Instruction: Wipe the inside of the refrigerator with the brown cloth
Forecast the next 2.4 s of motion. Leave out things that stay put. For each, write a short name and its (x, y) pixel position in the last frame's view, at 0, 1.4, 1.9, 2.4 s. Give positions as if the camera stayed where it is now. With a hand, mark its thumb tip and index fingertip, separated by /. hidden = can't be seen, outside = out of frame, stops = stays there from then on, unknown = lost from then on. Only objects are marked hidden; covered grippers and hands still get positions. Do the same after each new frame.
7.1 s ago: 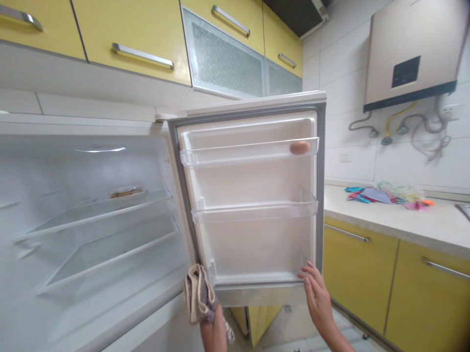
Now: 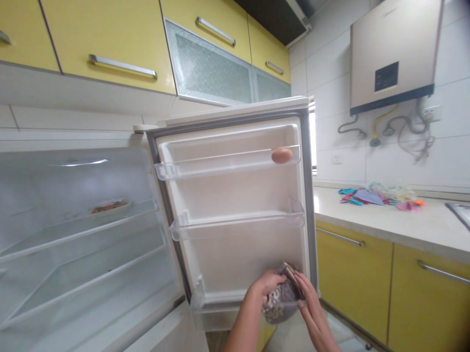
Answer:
brown patterned cloth: (282, 295) hidden hidden (301, 312)

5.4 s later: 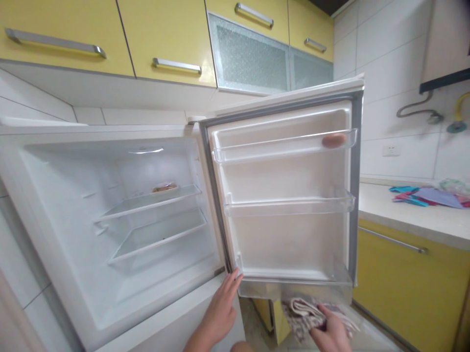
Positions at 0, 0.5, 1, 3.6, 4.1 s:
left hand: (226, 314)/(244, 278) (229, 313)/(244, 277) (240, 281)/(242, 273) (230, 288)/(239, 264) (228, 223)/(234, 200)

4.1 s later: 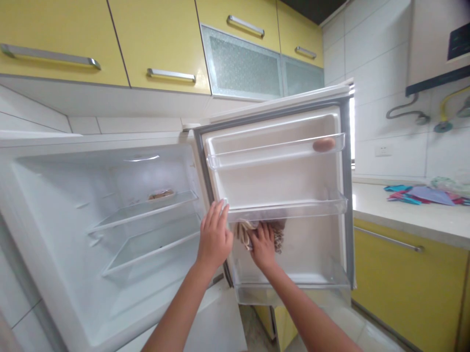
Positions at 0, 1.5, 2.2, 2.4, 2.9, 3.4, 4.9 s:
brown patterned cloth: (261, 236) (246, 257) (320, 241) (316, 235) (328, 235) (287, 225) (244, 215)
left hand: (224, 229)/(229, 205) (226, 234)/(232, 207) (224, 234)/(232, 207) (224, 234)/(232, 207) (223, 233)/(232, 207) (223, 235)/(232, 207) (210, 222)/(200, 210)
right hand: (253, 243)/(248, 229) (254, 267)/(246, 262) (324, 243)/(317, 244) (326, 236)/(314, 228) (333, 231)/(330, 227) (281, 218)/(284, 219) (241, 236)/(230, 225)

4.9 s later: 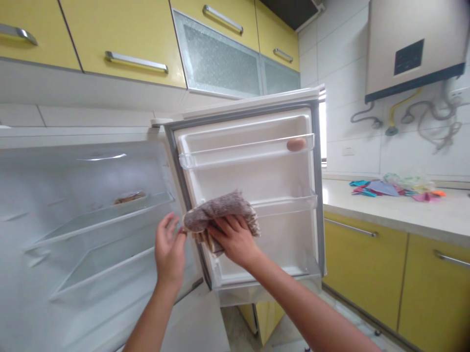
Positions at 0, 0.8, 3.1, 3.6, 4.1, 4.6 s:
brown patterned cloth: (222, 217) hidden hidden (287, 192) (264, 196) (218, 204)
right hand: (218, 239)/(206, 229) (255, 216)/(240, 203) (317, 197)/(305, 191) (317, 198)/(307, 188) (315, 203)/(308, 193) (314, 201)/(307, 192)

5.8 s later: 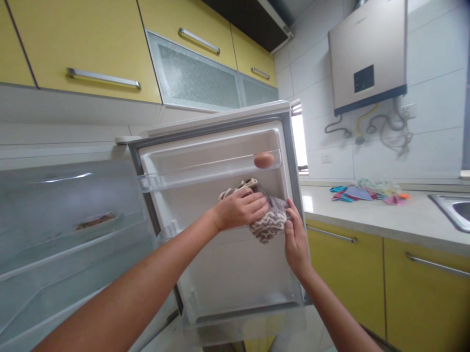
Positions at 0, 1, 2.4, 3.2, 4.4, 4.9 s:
brown patterned cloth: (262, 212) (243, 204) (199, 213) (280, 208) hidden (144, 203)
left hand: (259, 208)/(270, 209) (240, 208)/(254, 207) (194, 222)/(194, 214) (276, 218)/(267, 213) unknown
right hand: (288, 223)/(283, 208) (287, 220)/(281, 211) (286, 219)/(280, 211) (288, 221)/(287, 204) (274, 161)/(272, 145) (279, 158)/(272, 148)

